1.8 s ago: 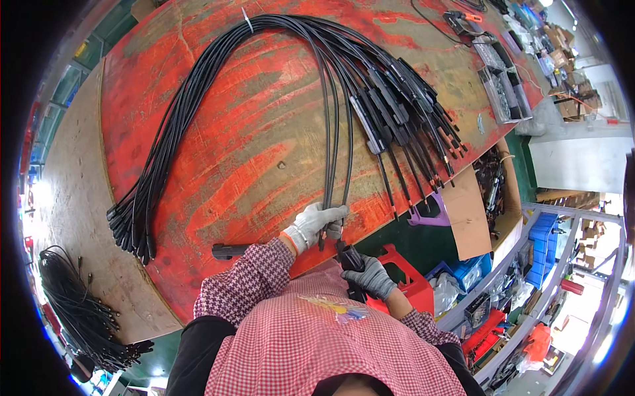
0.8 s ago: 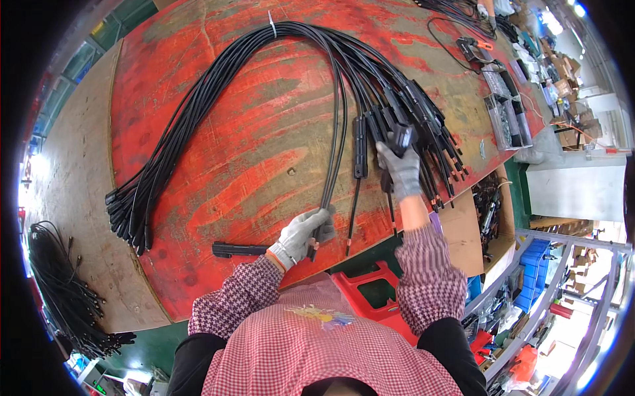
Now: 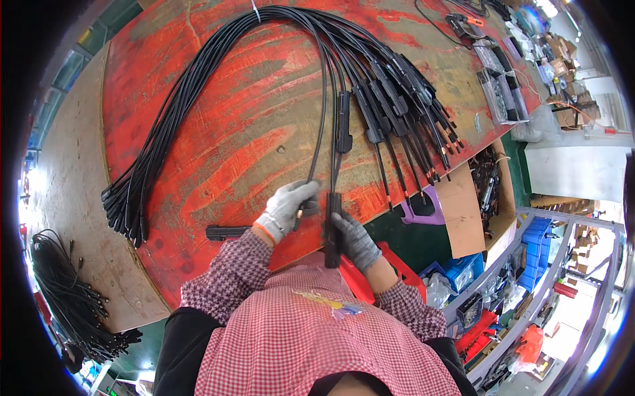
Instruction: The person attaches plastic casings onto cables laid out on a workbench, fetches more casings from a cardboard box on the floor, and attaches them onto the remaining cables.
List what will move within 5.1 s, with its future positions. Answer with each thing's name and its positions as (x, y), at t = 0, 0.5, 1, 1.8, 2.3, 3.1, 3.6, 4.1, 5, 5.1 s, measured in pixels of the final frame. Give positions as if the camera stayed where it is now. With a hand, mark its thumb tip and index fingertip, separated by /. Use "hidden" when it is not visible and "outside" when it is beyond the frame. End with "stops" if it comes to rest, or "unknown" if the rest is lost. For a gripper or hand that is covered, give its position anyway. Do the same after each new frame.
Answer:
tied bundle of black cables: (306, 20) (288, 18) (277, 19) (301, 16) (302, 16) (315, 14) (323, 18) (264, 31) (330, 19) (320, 20)
black plastic casing: (343, 122) (343, 122) (343, 122) (343, 122) (343, 119) (352, 118) (342, 113) (309, 106) (363, 110) (363, 110)
black plastic casing: (332, 231) (330, 124) (330, 124) (330, 124) (330, 124) (344, 119) (344, 118) (351, 109) stops
black plastic casing: (234, 233) (234, 233) (272, 241) (318, 241) (307, 127) (336, 122) (332, 124) (342, 110) stops
left hand: (318, 185)/(322, 190) (252, 164)/(268, 170) (274, 185)/(287, 187) (325, 161)/(328, 171) (291, 181)/(303, 185) (358, 198)/(367, 205) (352, 203)/(366, 213) (316, 302)/(332, 302) (357, 229)/(368, 224) (369, 223)/(377, 217)
right hand: (334, 213)/(328, 215) (280, 213)/(281, 191) (303, 236)/(306, 232) (320, 184)/(313, 197) (342, 120)/(364, 112) (331, 150)/(327, 154) (320, 142)/(323, 149) (296, 141)/(295, 147) (385, 154)/(389, 159) (389, 163)/(393, 157)

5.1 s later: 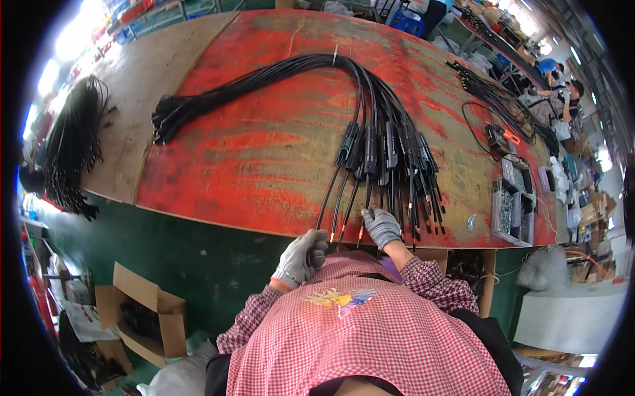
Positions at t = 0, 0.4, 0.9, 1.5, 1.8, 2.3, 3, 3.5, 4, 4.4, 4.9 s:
tied bundle of black cables: (361, 74) (361, 75) (366, 76) (363, 79) (373, 81) (382, 89) (375, 90) (382, 91) (380, 102) (384, 104) (379, 97)
left hand: (315, 231)/(325, 234) (350, 219)/(348, 225) (350, 221)/(348, 235) (331, 258)/(339, 256) (355, 240)/(360, 242) (372, 238)/(374, 252) (367, 222)/(376, 233) (376, 242)/(381, 246) (386, 221)/(394, 235) (391, 220)/(406, 224) (387, 225)/(394, 240)
right hand: (365, 207)/(373, 209) (355, 200)/(365, 208) (346, 201)/(355, 210) (405, 178)/(417, 184) (383, 206)/(389, 211) (358, 212)/(364, 225) (357, 207)/(363, 215) (397, 199)/(402, 193) (380, 199)/(384, 210) (377, 200)/(382, 212) (377, 197)/(386, 204)

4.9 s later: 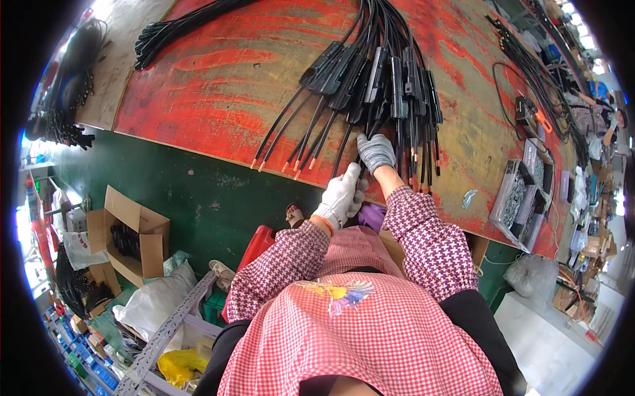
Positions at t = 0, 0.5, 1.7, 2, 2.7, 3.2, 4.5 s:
tied bundle of black cables: (377, 14) outside (363, 3) outside (384, 8) (389, 21) (376, 8)
red plastic stool: (255, 252) (255, 252) (255, 252) (229, 299) (285, 233) stops
left hand: (355, 169)/(361, 190) (356, 174)/(363, 192) (260, 218)/(263, 218) (245, 256)/(247, 258) (389, 162)/(385, 162) (383, 173)/(382, 182) (326, 180)/(336, 200)
right hand: (359, 133)/(370, 144) (364, 128)/(375, 137) (415, 174)/(414, 173) (433, 125)/(437, 129) (410, 145)/(417, 162) (370, 143)/(381, 151) (381, 139)/(394, 151)

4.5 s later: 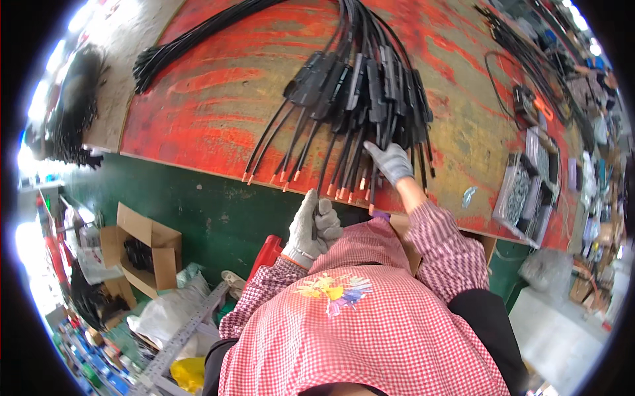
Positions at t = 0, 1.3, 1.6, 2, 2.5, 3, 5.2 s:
left hand: (314, 190)/(324, 209) (385, 194)/(389, 204) (394, 178)/(394, 195) (402, 197)/(399, 219) (404, 193)/(406, 202) (423, 179)/(422, 194) (176, 186)/(186, 182)
right hand: (371, 145)/(387, 155) (394, 166)/(407, 169) (385, 161)/(391, 169) (379, 154)/(388, 164) (408, 151)/(418, 151) (404, 159)/(395, 174) (431, 194)/(433, 196)

